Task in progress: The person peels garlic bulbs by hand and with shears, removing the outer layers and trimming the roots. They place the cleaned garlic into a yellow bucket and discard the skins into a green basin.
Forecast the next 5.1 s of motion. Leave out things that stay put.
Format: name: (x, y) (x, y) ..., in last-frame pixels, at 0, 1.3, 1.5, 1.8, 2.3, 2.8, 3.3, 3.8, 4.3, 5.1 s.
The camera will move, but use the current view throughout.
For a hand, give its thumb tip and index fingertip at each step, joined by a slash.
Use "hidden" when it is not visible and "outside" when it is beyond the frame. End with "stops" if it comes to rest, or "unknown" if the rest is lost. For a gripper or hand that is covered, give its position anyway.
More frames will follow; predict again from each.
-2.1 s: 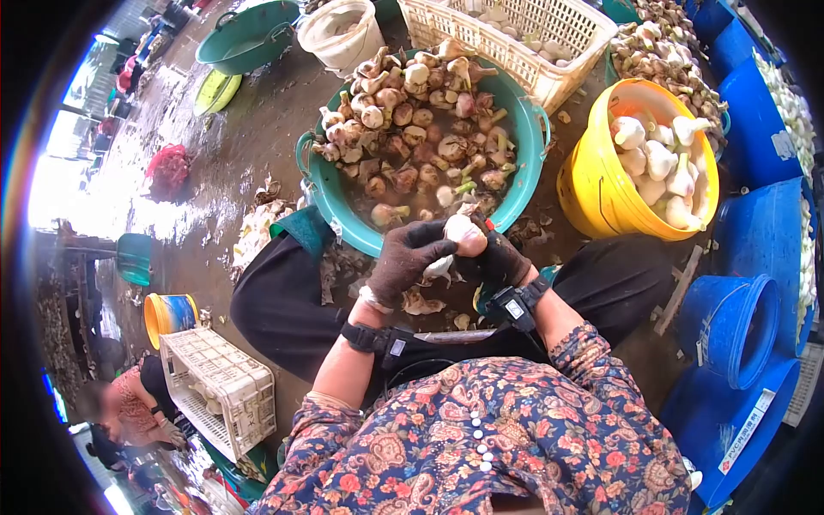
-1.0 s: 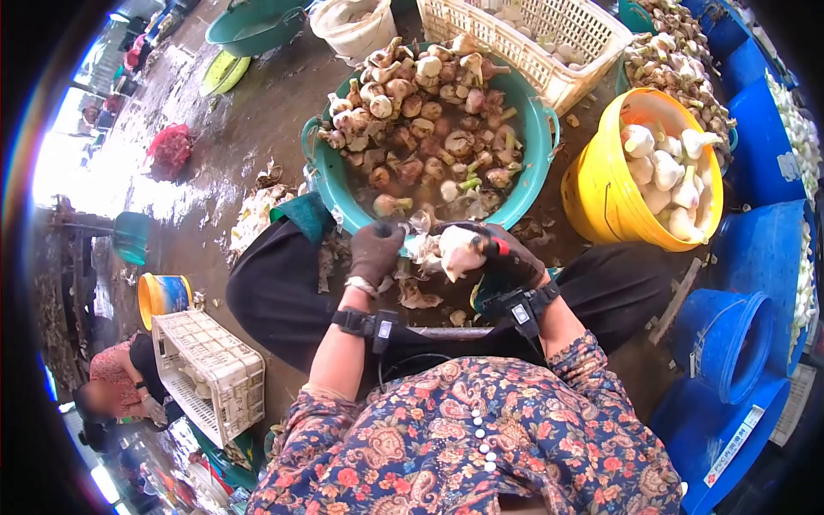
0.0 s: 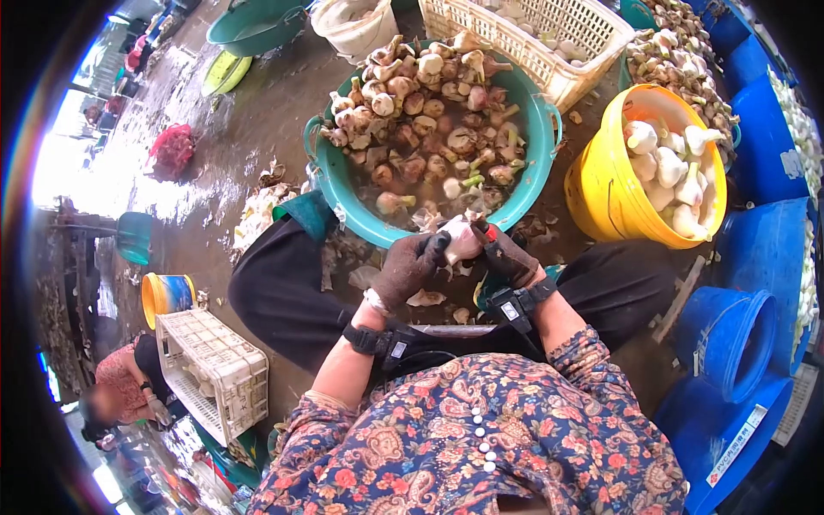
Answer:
small cutting tool with red band: (488, 233) (466, 243) (469, 242) (471, 243) (475, 234) (485, 224) (469, 243) (510, 215) (548, 175) (493, 235)
garlic bulb: (458, 239) (440, 235) (441, 240) (448, 242) (449, 241) (456, 224) (445, 227) (474, 208) (501, 146) hidden
left hand: (444, 237)/(442, 257) (436, 240)/(429, 251) (431, 239)/(428, 248) (420, 230)/(427, 242) (439, 241)/(431, 256) (395, 229)/(411, 217) (429, 216)/(436, 240) (408, 266)/(396, 267) (408, 215)/(398, 195) (441, 250)/(436, 229)
right hand: (467, 227)/(452, 236) (453, 233)/(447, 216) (452, 233)/(444, 220) (450, 250)/(440, 244) (460, 234)/(449, 236) (456, 247)/(447, 217) (456, 232)/(445, 217) (498, 203)/(471, 198) (532, 168)/(505, 152) (474, 239)/(469, 239)

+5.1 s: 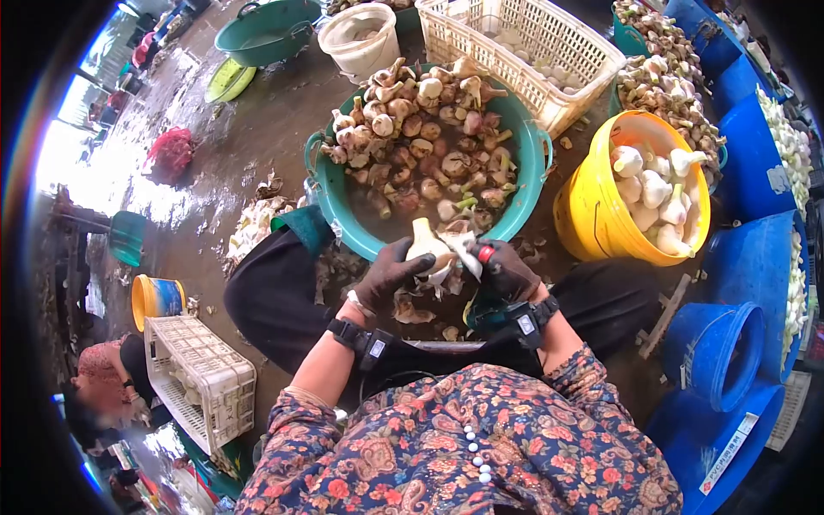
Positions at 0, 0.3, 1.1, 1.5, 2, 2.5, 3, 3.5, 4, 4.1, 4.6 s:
small cutting tool with red band: (484, 254) (455, 254) (473, 249) (458, 259) (449, 284) (487, 238) (564, 207) (480, 234) (470, 242) (458, 249) (480, 248)
garlic bulb with green stem: (426, 248) (430, 262) (443, 255) (443, 266) (421, 261) (452, 247) (693, 187) stops
garlic bulb: hidden hidden hidden hidden hidden hidden hidden (420, 205) (438, 249) (442, 259) (434, 250)
left hand: (436, 266)/(431, 246) (440, 285)/(430, 246) (447, 276)/(426, 233) (427, 264)/(428, 253) (391, 239)/(410, 235) (393, 261)/(397, 242) (393, 232)/(383, 207) (419, 216)/(417, 196) (450, 265)/(429, 215) (450, 277)/(433, 215) (441, 267)/(423, 218)
right hand: (466, 256)/(462, 257) (448, 246)/(456, 252) (460, 244)/(442, 242) (440, 280)/(434, 257) (436, 286)/(430, 236) (477, 229)/(469, 237) (577, 191)/(520, 188) (473, 225)/(447, 247) (461, 237)/(458, 242) (456, 241)/(460, 250) (469, 241)/(454, 247)

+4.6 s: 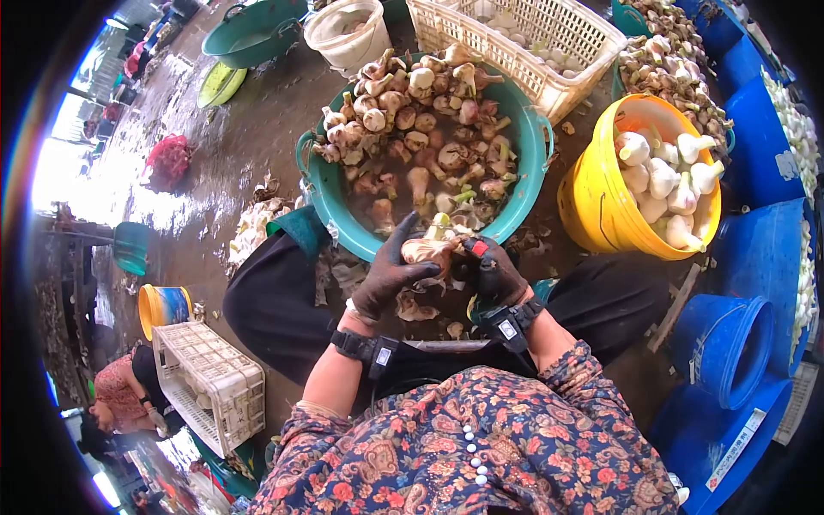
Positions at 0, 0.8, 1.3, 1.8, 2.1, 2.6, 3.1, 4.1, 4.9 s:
small cutting tool with red band: (478, 248) (452, 261) (466, 241) (451, 273) (455, 257) (485, 226) (499, 229) (485, 229) (483, 226)
garlic bulb: (429, 252) (425, 260) (446, 255) (429, 258) (429, 263) (451, 240) (474, 238) (459, 242) (665, 122)
left hand: (436, 271)/(417, 218) (437, 282)/(415, 220) (439, 263)/(407, 209) (402, 245)/(414, 245) (396, 242)/(406, 238) (420, 276)/(414, 245) (411, 306)/(413, 301) (463, 266)/(462, 261) (405, 218)/(402, 211)
right hand: (465, 242)/(450, 248) (443, 250)/(447, 255) (459, 239)/(444, 243) (435, 271)/(429, 238) (443, 254)/(440, 243) (459, 249)/(460, 228) (487, 222)/(466, 221) (478, 223)/(459, 222) (476, 222)/(467, 224)

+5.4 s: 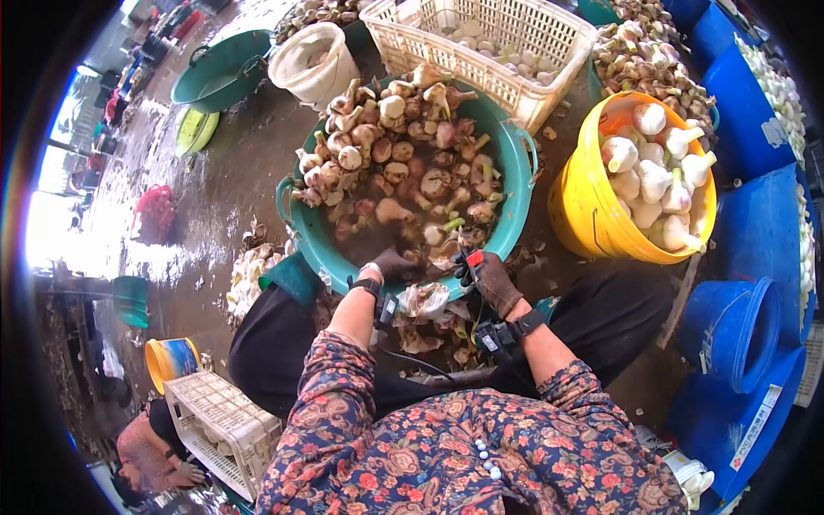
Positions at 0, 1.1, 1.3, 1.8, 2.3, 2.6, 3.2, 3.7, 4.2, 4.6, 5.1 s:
small cutting tool with red band: (474, 259) (460, 281) (457, 288) (469, 269) (450, 308) (446, 319) (484, 255) (460, 275) (457, 280) (451, 290) (459, 282)
pinkish garlic bulb: hidden (421, 282) (417, 288) (444, 295) (435, 308) (426, 299) (450, 265) (426, 288) (424, 290) (413, 296) (432, 292)
left hand: (420, 258)/(412, 243) (433, 299)/(414, 266) (428, 304)/(413, 270) (445, 309)/(420, 261) (409, 280)/(417, 279) (416, 306)/(406, 287) (364, 308)/(360, 292) (445, 305)/(414, 269) (424, 291)/(416, 269) (431, 316)/(414, 277) (435, 302)/(427, 273)
right hand: (466, 256)/(455, 259) (450, 271)/(441, 280) (445, 278)/(443, 286) (444, 309)/(431, 289) (430, 318)/(424, 297) (433, 323)/(419, 285) (462, 255)/(455, 261) (447, 270)/(447, 279) (448, 275)/(443, 281) (441, 284)/(436, 286) (445, 270)/(436, 267)

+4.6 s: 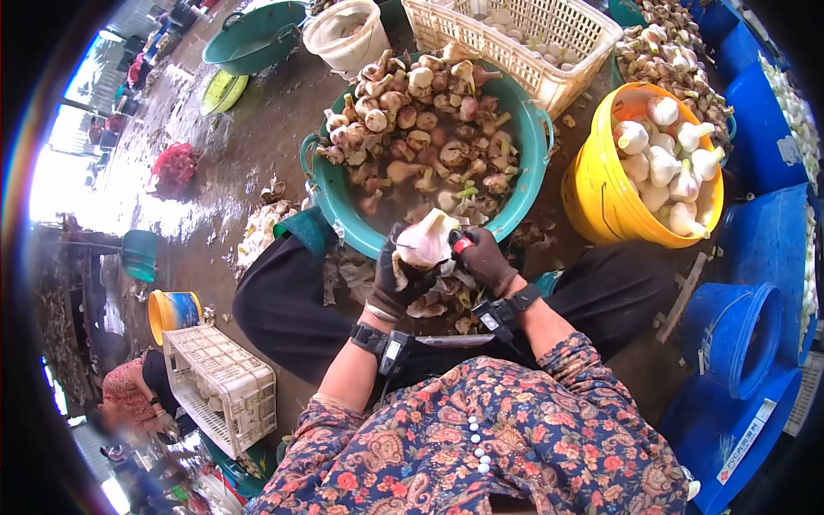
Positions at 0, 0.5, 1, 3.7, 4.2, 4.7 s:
small cutting tool with red band: (461, 245) (469, 236) (506, 212) (484, 228) (459, 253) (461, 257)
pinkish garlic bulb: (424, 243) (442, 243) (480, 228) hidden hidden hidden
garlic bulb: hidden hidden hidden (455, 265) (441, 254) (440, 253)
left hand: (438, 263)/(426, 226) (444, 251)/(439, 226) (428, 280)/(431, 272) (467, 251)/(474, 233) (462, 271)/(445, 231) (456, 275)/(440, 229)
right hand: (452, 238)/(446, 240) (457, 222)/(448, 220) (493, 203)/(484, 208) (465, 232)/(480, 224) (453, 240)/(462, 239) (453, 248)/(456, 259)

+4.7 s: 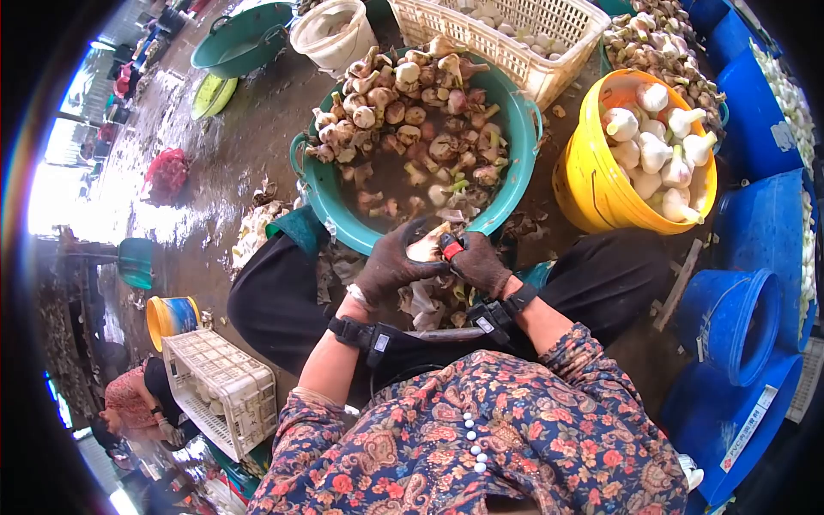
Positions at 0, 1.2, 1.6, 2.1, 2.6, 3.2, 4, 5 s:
small cutting tool with red band: (452, 250) (437, 270) (491, 214) (520, 194) (456, 227) (455, 229) (452, 239) (485, 211)
garlic bulb: (429, 246) (424, 250) (464, 220) (479, 187) (648, 111) stops
small garlic bulb: hidden hidden hidden hidden (408, 205) (431, 232) (432, 238) (460, 218)
left hand: (447, 267)/(429, 222) (411, 259)/(412, 239) (368, 249)/(375, 251) (383, 241)/(370, 228) (410, 201)/(407, 196) (444, 249)/(427, 217) (422, 226)/(426, 227) (377, 288)/(383, 289)
right hand: (443, 241)/(447, 251) (434, 262)/(423, 240) (478, 204)/(467, 205) (520, 181)/(493, 178) (448, 214)/(442, 230) (447, 220)/(451, 227) (434, 234)/(432, 235) (469, 208)/(453, 213)

